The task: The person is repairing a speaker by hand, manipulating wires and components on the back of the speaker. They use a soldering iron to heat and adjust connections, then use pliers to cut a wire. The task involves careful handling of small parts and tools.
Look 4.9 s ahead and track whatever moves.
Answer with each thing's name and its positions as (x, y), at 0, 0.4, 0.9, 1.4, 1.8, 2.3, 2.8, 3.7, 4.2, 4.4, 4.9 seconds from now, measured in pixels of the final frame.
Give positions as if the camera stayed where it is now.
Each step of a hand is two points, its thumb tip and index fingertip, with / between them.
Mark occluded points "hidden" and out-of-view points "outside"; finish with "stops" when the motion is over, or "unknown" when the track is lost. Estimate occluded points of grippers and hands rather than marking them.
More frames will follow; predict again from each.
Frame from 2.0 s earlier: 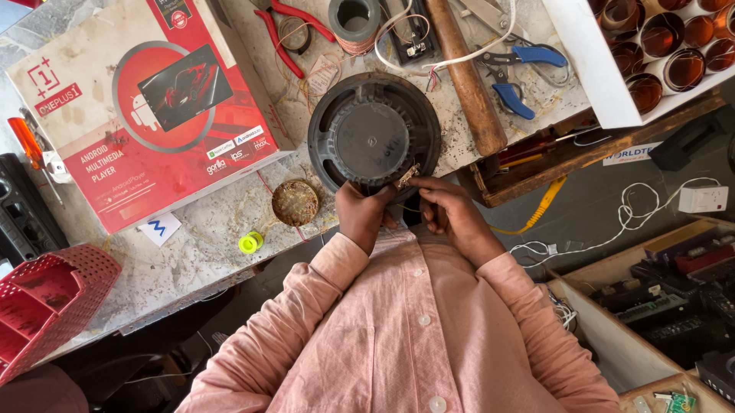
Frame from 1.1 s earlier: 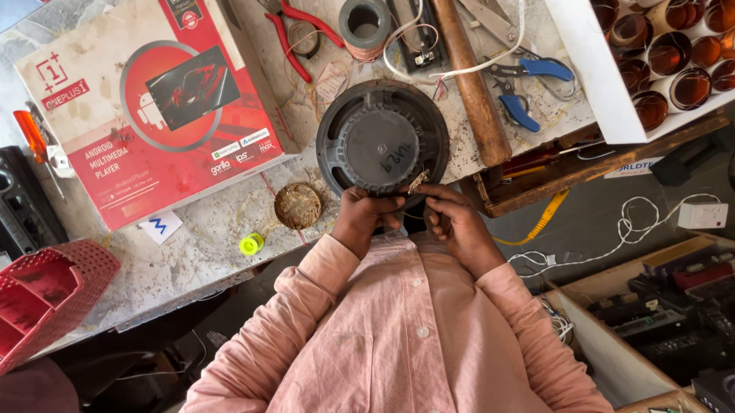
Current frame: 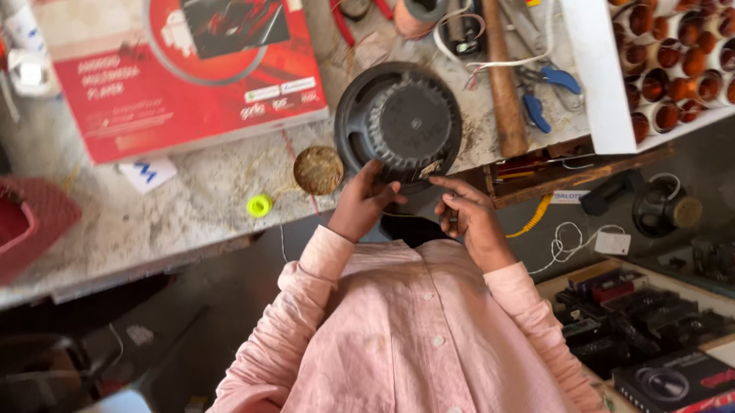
thin copper lead wire: (399, 215) (404, 205) (410, 192) (417, 178) (414, 176) stops
left hand: (398, 183)/(388, 161) (412, 217)/(399, 180) (426, 205)/(401, 175) (414, 189)/(412, 174) (416, 183)/(413, 177) (414, 179)/(408, 173) stops
right hand: (449, 196)/(434, 180) (441, 186)/(425, 174) (430, 186)/(416, 171) (440, 180)/(417, 171) (438, 176)/(417, 171) (434, 180)/(416, 172) (435, 180)/(416, 173) (437, 184)/(417, 174) stops

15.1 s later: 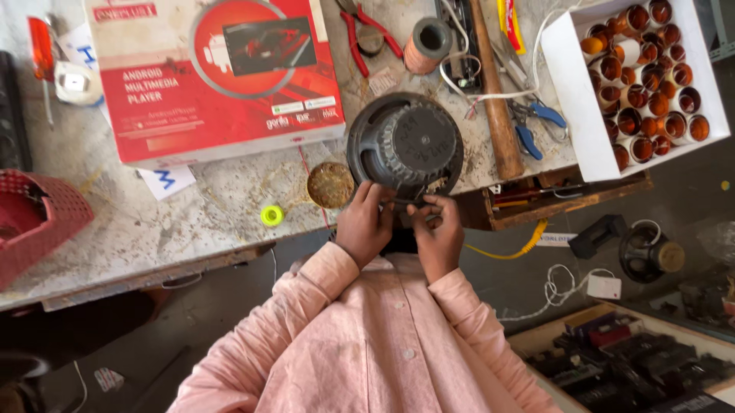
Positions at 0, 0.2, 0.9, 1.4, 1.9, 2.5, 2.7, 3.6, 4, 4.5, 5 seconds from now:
thin copper lead wire: (402, 202) (399, 203) (418, 199) (427, 191) (424, 196) stops
left hand: (388, 206)/(390, 193) (387, 208)/(390, 199) (412, 203)/(419, 189) (417, 198)/(419, 190) (419, 204)/(420, 195) (415, 203)/(419, 196) (414, 203)/(418, 195) (415, 205)/(419, 195) (413, 205)/(419, 197) (413, 204)/(416, 197) (421, 200)/(421, 196)
right hand: (409, 208)/(425, 198) (407, 202)/(418, 198) (420, 201)/(424, 198) (435, 194)/(440, 193) (429, 202)/(433, 201) (427, 199)/(426, 198) (430, 191)/(422, 205) (427, 207)/(434, 196) (428, 207)/(430, 198) (432, 212)/(439, 197) (461, 243)/(462, 237)

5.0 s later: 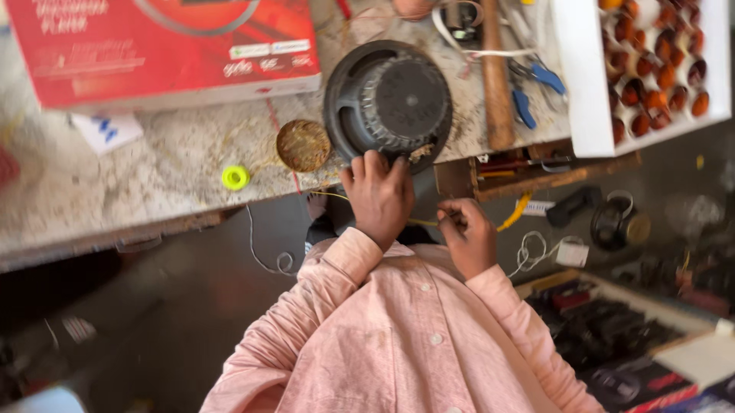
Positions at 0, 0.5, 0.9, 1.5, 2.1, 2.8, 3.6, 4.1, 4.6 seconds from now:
right hand: (442, 214)/(443, 208) (462, 224)/(459, 219) (490, 189)/(491, 182) stops

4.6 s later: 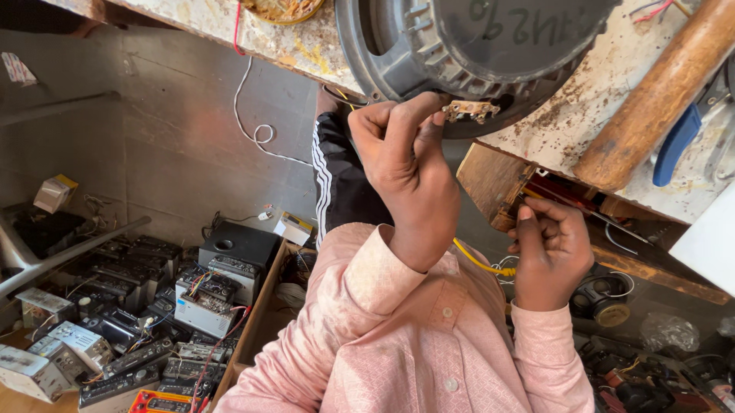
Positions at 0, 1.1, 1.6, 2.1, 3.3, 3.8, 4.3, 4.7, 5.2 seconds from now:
thin copper lead wire: (444, 108) (434, 123) (435, 116) (445, 108) (447, 107) stops
left hand: (437, 117)/(438, 108) (418, 133)/(418, 110) (417, 137)/(422, 113) (432, 129)/(437, 100) (438, 114)/(438, 108) (441, 115)/(436, 109) (439, 117)/(440, 110) (443, 117)/(441, 110) (447, 115)/(446, 110)
right hand: (525, 213)/(532, 206) (442, 135)/(447, 135) (498, 170)/(507, 164) (540, 193)/(546, 199) (546, 187)/(550, 191) stops

